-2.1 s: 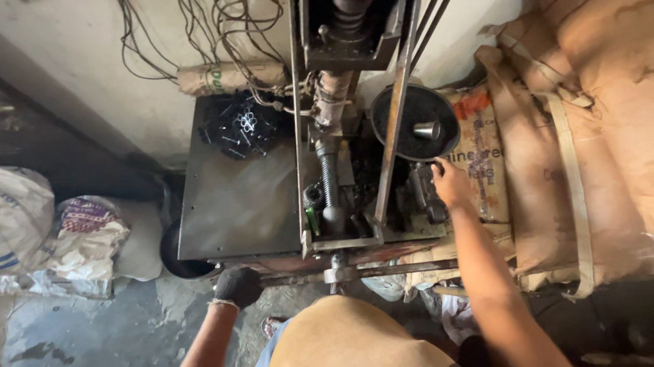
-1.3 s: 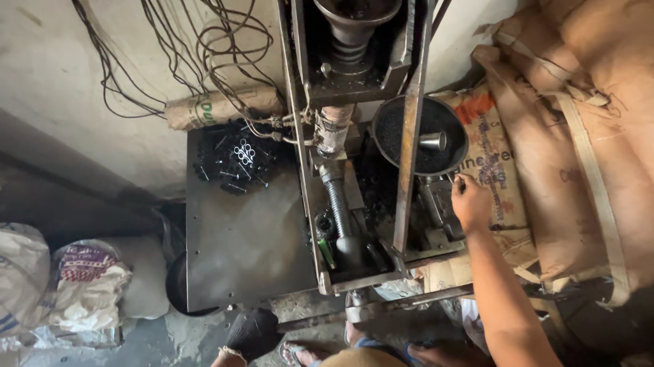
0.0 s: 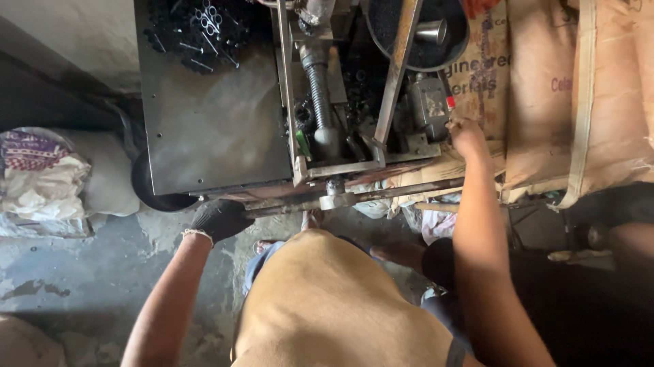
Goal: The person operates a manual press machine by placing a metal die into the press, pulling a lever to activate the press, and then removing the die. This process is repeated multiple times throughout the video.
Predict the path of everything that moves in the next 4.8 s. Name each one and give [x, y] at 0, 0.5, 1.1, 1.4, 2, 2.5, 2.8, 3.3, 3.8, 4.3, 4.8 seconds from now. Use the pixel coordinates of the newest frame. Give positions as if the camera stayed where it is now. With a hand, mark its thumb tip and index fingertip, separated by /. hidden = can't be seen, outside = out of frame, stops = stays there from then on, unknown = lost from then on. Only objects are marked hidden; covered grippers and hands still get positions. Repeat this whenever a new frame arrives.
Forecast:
long steel screw handle bar: [353, 198] [347, 201] [348, 206] [345, 202] [348, 204] [347, 206] [348, 203] [337, 198] [346, 191] [365, 199] [291, 208]
left hand: [252, 221]/[242, 217] [251, 216]/[244, 219] [245, 224]/[242, 221] [244, 221]/[241, 219] [251, 221]/[245, 219] [252, 219]/[244, 220] [248, 223]/[244, 220] [230, 148]/[236, 134] [237, 211]/[236, 197] [265, 220]/[258, 224] [251, 196]/[257, 192]
right hand: [448, 124]/[451, 123] [414, 81]/[414, 75] [353, 43]/[355, 40] [343, 38]/[347, 25] [326, 41]/[329, 28] [359, 25]/[358, 25] outside [492, 123]/[497, 119] [493, 153]/[475, 168] [539, 163]/[514, 173] [285, 214]/[279, 206]

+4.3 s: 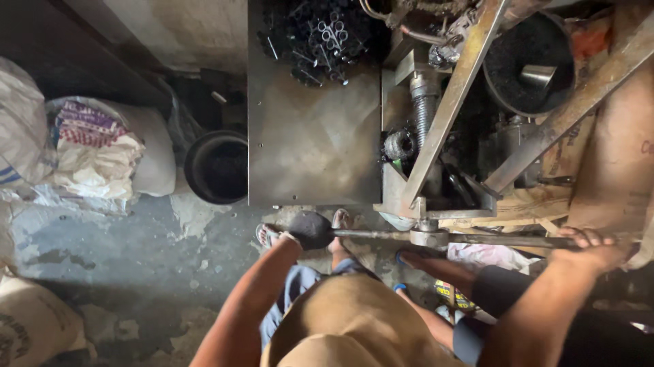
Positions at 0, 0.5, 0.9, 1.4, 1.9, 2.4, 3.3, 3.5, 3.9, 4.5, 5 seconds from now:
long steel screw handle bar: [450, 238] [411, 253] [452, 240] [484, 247] stops
metal die half with guide pins: [416, 65] [416, 65] [416, 65] [416, 65] [416, 65] [407, 77] [381, 89] [336, 128] [305, 157] [338, 147] [339, 166]
metal die half with round cavities: [414, 59] [414, 59] [414, 59] [414, 59] [414, 59] [407, 72] [383, 80] [337, 119] [315, 153] [349, 146] [349, 166]
left hand: [332, 235]/[322, 237] [341, 218]/[344, 214] [317, 204]/[316, 192] [322, 199]/[322, 188] [380, 115]/[379, 108] [405, 81]/[391, 63] [383, 98]/[366, 71] [331, 139]/[321, 104] [315, 176]/[292, 131] [347, 168]/[333, 112] [344, 178]/[359, 131]
right hand: [637, 236]/[611, 242] [413, 264]/[394, 246] [371, 224]/[376, 221] [611, 242]/[592, 239] [552, 178]/[545, 173] [444, 74]/[440, 78] [458, 164]/[464, 148] [450, 185]/[452, 173] [455, 174]/[462, 164] [449, 170]/[453, 164] [450, 170]/[455, 165]

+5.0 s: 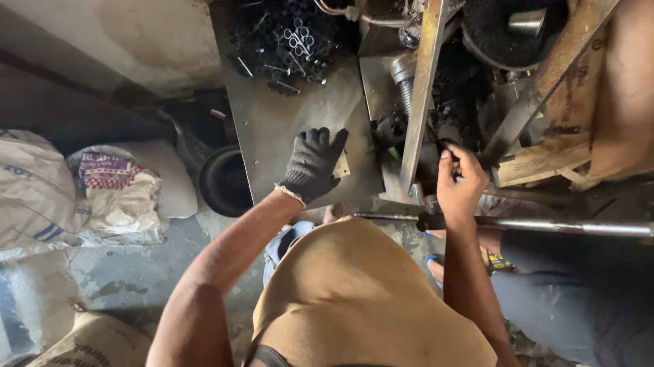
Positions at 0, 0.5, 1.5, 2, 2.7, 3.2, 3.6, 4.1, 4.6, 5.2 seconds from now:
metal die half with guide pins: [332, 165] [276, 177] [284, 171] [286, 172] [279, 158] [309, 134] [361, 55] [381, 46] [386, 41] [396, 38]
metal die half with round cavities: [340, 166] [310, 155] [310, 155] [316, 156] [294, 163] [318, 141] [373, 59] [384, 39] [388, 33] [396, 31]
left hand: [338, 179]/[342, 128] [295, 195]/[260, 148] [298, 196]/[267, 146] [301, 196]/[265, 146] [287, 186]/[271, 136] [323, 150]/[299, 130] [370, 78]/[344, 58] [368, 48]/[366, 47] [388, 46]/[376, 48] [351, 102]/[348, 80]
right hand: [446, 151]/[451, 145] [326, 170]/[326, 164] [348, 53]/[344, 50] [353, 162]/[326, 127] [306, 185]/[294, 136] [418, 173]/[430, 154] [442, 150]/[457, 134] [436, 153]/[445, 142] [444, 153]/[449, 147] [509, 195]/[524, 181]

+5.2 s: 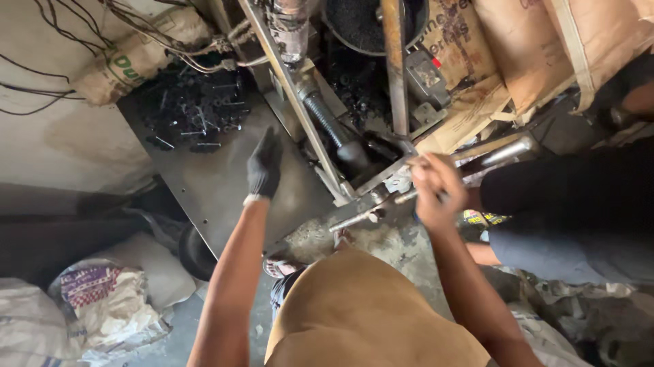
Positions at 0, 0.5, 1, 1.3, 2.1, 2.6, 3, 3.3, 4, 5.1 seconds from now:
long steel screw handle bar: [434, 187] [367, 241] [424, 188] [443, 188] [397, 212] [389, 205] [372, 214] [370, 208] [377, 212] [382, 212]
black switch lever with red band: [432, 58] [432, 58] [432, 58] [432, 58] [432, 58] [432, 58] [432, 58] [431, 67] [420, 69] [423, 65]
left hand: [278, 146]/[269, 130] [248, 248]/[241, 235] [261, 245]/[258, 233] [353, 256]/[343, 224] [300, 282]/[293, 287] [313, 269]/[304, 265] [325, 248]/[323, 250] [325, 252]/[323, 253] [337, 256]/[330, 261] [344, 252]/[334, 258]
right hand: [417, 168]/[422, 152] [404, 200]/[405, 192] [457, 183]/[449, 182] [526, 117]/[525, 121] [481, 135]/[475, 134] [482, 121]/[468, 120] [478, 114]/[476, 105] [425, 82]/[423, 71] [419, 64]/[417, 63] [417, 61]/[420, 63]

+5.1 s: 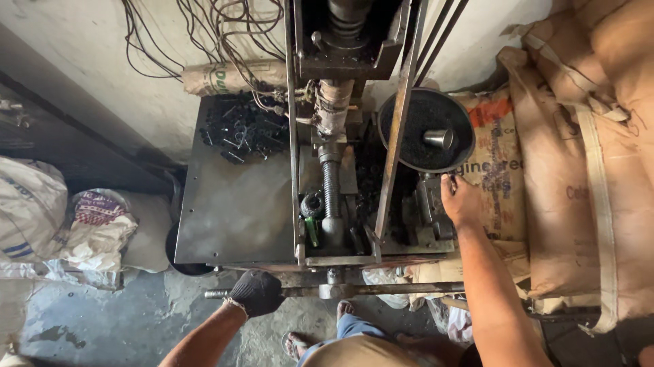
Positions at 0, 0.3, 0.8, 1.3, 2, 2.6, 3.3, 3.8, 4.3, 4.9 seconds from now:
long steel screw handle bar: [345, 291] [346, 290] [346, 290] [349, 286] [350, 276] [352, 271] [357, 281] [359, 293] [366, 276] [397, 287]
black switch lever with red band: [453, 185] [452, 185] [452, 187] [453, 188] [457, 186] [448, 211] [414, 184] stops
left hand: [282, 297]/[272, 297] [282, 295]/[272, 296] [282, 296]/[272, 296] [285, 291]/[276, 292] [284, 283]/[277, 283] [286, 284]/[279, 283] [254, 280]/[246, 276] [252, 280]/[246, 276] [257, 279]/[249, 278] [290, 284]/[288, 282]
right hand: [444, 177]/[449, 181] [443, 176]/[450, 183] [446, 177]/[450, 181] [451, 176]/[447, 177] [458, 173]/[456, 175] [465, 220]/[462, 211] [448, 184]/[446, 176] [370, 116]/[372, 106] [498, 186]/[503, 184] [571, 258]/[547, 269]

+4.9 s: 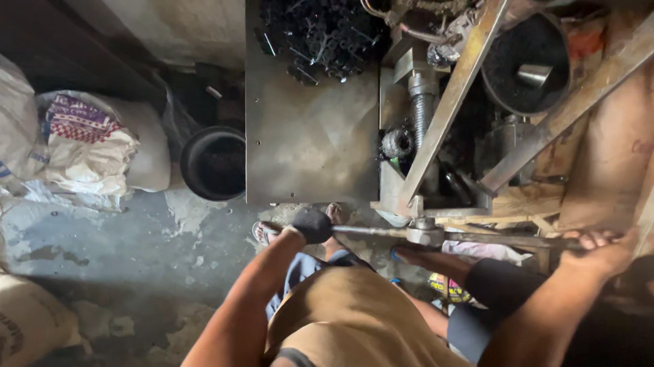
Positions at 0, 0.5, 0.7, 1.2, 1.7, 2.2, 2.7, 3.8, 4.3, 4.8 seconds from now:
long steel screw handle bar: [448, 236] [363, 236] [470, 238] [454, 231] [470, 241] stops
metal die half with guide pins: [414, 63] [414, 63] [414, 63] [414, 63] [414, 63] [406, 68] [369, 80] [302, 135] [324, 154] [277, 155]
metal die half with round cavities: [412, 57] [412, 57] [412, 57] [412, 57] [412, 57] [407, 62] [368, 71] [312, 136] [331, 156] [310, 142]
left hand: [327, 226]/[322, 223] [325, 201]/[328, 193] [314, 196]/[317, 189] [314, 203]/[318, 198] [364, 148]/[362, 137] [405, 61]/[373, 38] [364, 92]/[343, 71] [314, 136]/[307, 103] [326, 174]/[342, 120] [290, 178]/[273, 120]
right hand: [639, 230]/[613, 236] [343, 229]/[353, 231] [327, 215]/[331, 212] [592, 223]/[579, 219] [568, 158]/[569, 155] [424, 75]/[418, 81] [453, 124]/[452, 114] [430, 167]/[433, 164] [432, 166]/[435, 164] [355, 172]/[354, 167]

